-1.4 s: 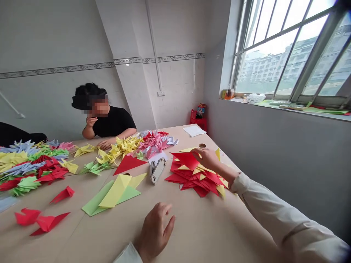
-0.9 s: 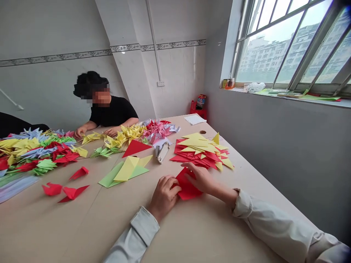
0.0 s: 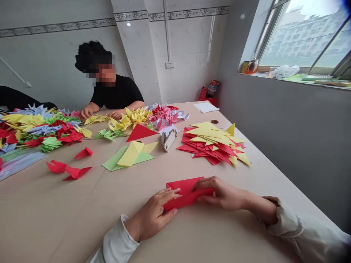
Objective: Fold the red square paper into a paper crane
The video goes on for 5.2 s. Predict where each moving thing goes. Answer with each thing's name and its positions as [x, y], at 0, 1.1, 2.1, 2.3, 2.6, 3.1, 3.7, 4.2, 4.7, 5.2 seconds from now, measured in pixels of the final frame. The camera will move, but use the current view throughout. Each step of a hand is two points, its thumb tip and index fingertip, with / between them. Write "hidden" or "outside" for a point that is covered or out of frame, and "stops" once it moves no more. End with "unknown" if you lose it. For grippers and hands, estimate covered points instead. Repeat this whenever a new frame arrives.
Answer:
left hand: [172, 207]/[182, 194] [211, 239]/[202, 197] [210, 239]/[203, 198] [209, 237]/[203, 199] [207, 234]/[205, 199] [204, 230]/[207, 200] [202, 228]/[203, 200] [205, 232]/[207, 200] [209, 238]/[208, 204] [177, 189]/[186, 190]
right hand: [201, 199]/[194, 196] [199, 187]/[204, 187] [200, 187]/[202, 184] [204, 187]/[196, 166] [211, 189]/[200, 160] [212, 193]/[206, 177] [211, 193]/[206, 190] [212, 195]/[204, 200] [209, 204]/[194, 205] [206, 205]/[191, 208]

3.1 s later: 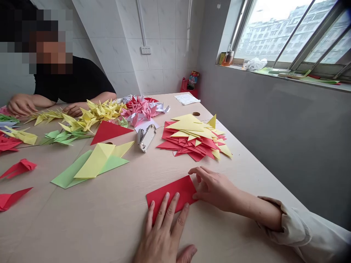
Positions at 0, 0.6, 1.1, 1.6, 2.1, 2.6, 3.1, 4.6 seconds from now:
red origami paper: [171, 197] [171, 197] [170, 197] [172, 199] [169, 199] [167, 199] [170, 199] [177, 192]
left hand: [191, 240]/[192, 205] [188, 239]/[187, 206] [192, 244]/[192, 205] [196, 252]/[193, 209] [156, 200]/[167, 199] [151, 204]/[164, 199] [154, 214]/[164, 200] [166, 198]/[173, 191]
right hand: [197, 194]/[190, 177] [196, 196]/[190, 193] [197, 200]/[188, 206] [195, 210]/[177, 215] [191, 212]/[175, 219] [174, 214]/[153, 222] [184, 211]/[184, 223] [182, 175]/[182, 175]

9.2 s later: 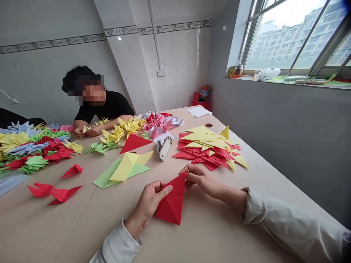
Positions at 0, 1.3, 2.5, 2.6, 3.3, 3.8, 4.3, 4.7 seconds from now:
red origami paper: [173, 199] [174, 196] [179, 200] [180, 202] [179, 180] [177, 188] [177, 196] [177, 196]
left hand: [173, 186]/[172, 190] [172, 184]/[170, 187] [175, 186]/[176, 193] [177, 188]/[177, 195] [164, 179]/[167, 179] [170, 186]/[172, 189] [167, 184]/[173, 189] [173, 187]/[175, 191]
right hand: [184, 175]/[183, 178] [184, 169]/[180, 171] [177, 186]/[177, 186] [177, 186]/[180, 185] [183, 182]/[183, 186] [181, 181]/[176, 166] [185, 183]/[182, 188] [184, 178]/[185, 184]

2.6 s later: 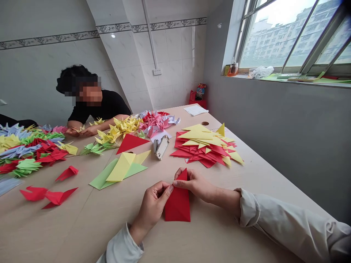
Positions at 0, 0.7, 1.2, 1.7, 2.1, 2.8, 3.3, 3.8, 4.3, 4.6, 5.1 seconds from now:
red origami paper: [178, 199] [176, 178] [174, 186] [175, 194] [174, 194] [172, 184] [178, 180] [183, 184] [171, 176] [171, 177] [182, 180]
left hand: [174, 186]/[174, 193] [161, 178]/[164, 177] [168, 184]/[170, 187] [164, 183]/[171, 187] [170, 186]/[172, 189] [167, 182]/[168, 186] [166, 181]/[168, 183] [172, 184]/[172, 188] [160, 177]/[161, 177] [161, 178]/[161, 178] [172, 187]/[170, 175]
right hand: [173, 184]/[177, 183] [180, 180]/[180, 183] [178, 179]/[173, 164] [182, 181]/[179, 185] [181, 176]/[182, 182] [188, 151]/[182, 152] [174, 178]/[176, 179] [174, 176]/[177, 179] [177, 172]/[175, 172] [177, 173]/[174, 173] [176, 183]/[178, 188]

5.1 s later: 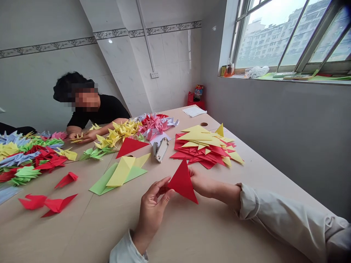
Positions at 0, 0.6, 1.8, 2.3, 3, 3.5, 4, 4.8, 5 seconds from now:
red origami paper: [183, 182] [183, 186] [164, 180] [165, 182] [169, 192] [167, 198] [173, 186] [156, 175] [163, 178]
left hand: [173, 190]/[171, 178] [172, 193]/[172, 183] [163, 182]/[167, 178] [163, 185]/[166, 180] [163, 185]/[165, 189] [160, 183]/[159, 192] [172, 188]/[172, 188] [158, 179]/[158, 173] [164, 182]/[165, 176]
right hand: [177, 186]/[179, 190] [174, 190]/[174, 196] [175, 188]/[168, 167] [174, 186]/[170, 171] [171, 190]/[178, 191] [169, 195]/[177, 196] [173, 184]/[181, 184] [182, 170]/[182, 160] [174, 179]/[174, 173]

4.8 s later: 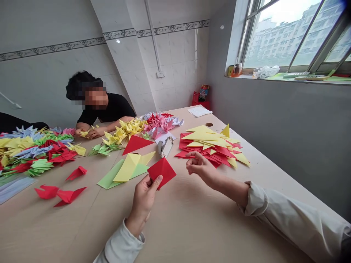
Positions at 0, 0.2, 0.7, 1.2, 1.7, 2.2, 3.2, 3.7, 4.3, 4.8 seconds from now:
red origami paper: [162, 172] [168, 176] [172, 178] [167, 172] [180, 170] [179, 173] [179, 175] [170, 176] [167, 176] [174, 189]
left hand: [164, 176]/[163, 171] [169, 180]/[170, 174] [173, 181]/[174, 176] [169, 178]/[167, 183] [184, 197]/[183, 184] [177, 183]/[181, 191] [172, 185]/[178, 195] [172, 182]/[175, 187] [166, 181]/[171, 184] [173, 195]/[175, 201]
right hand: [187, 169]/[187, 159] [180, 177]/[180, 172] [176, 185]/[182, 189] [182, 167]/[184, 168] [181, 168]/[182, 172] [181, 172]/[180, 176] [192, 147]/[194, 153] [179, 182]/[176, 161] [177, 188]/[173, 185] [176, 199]/[177, 199]

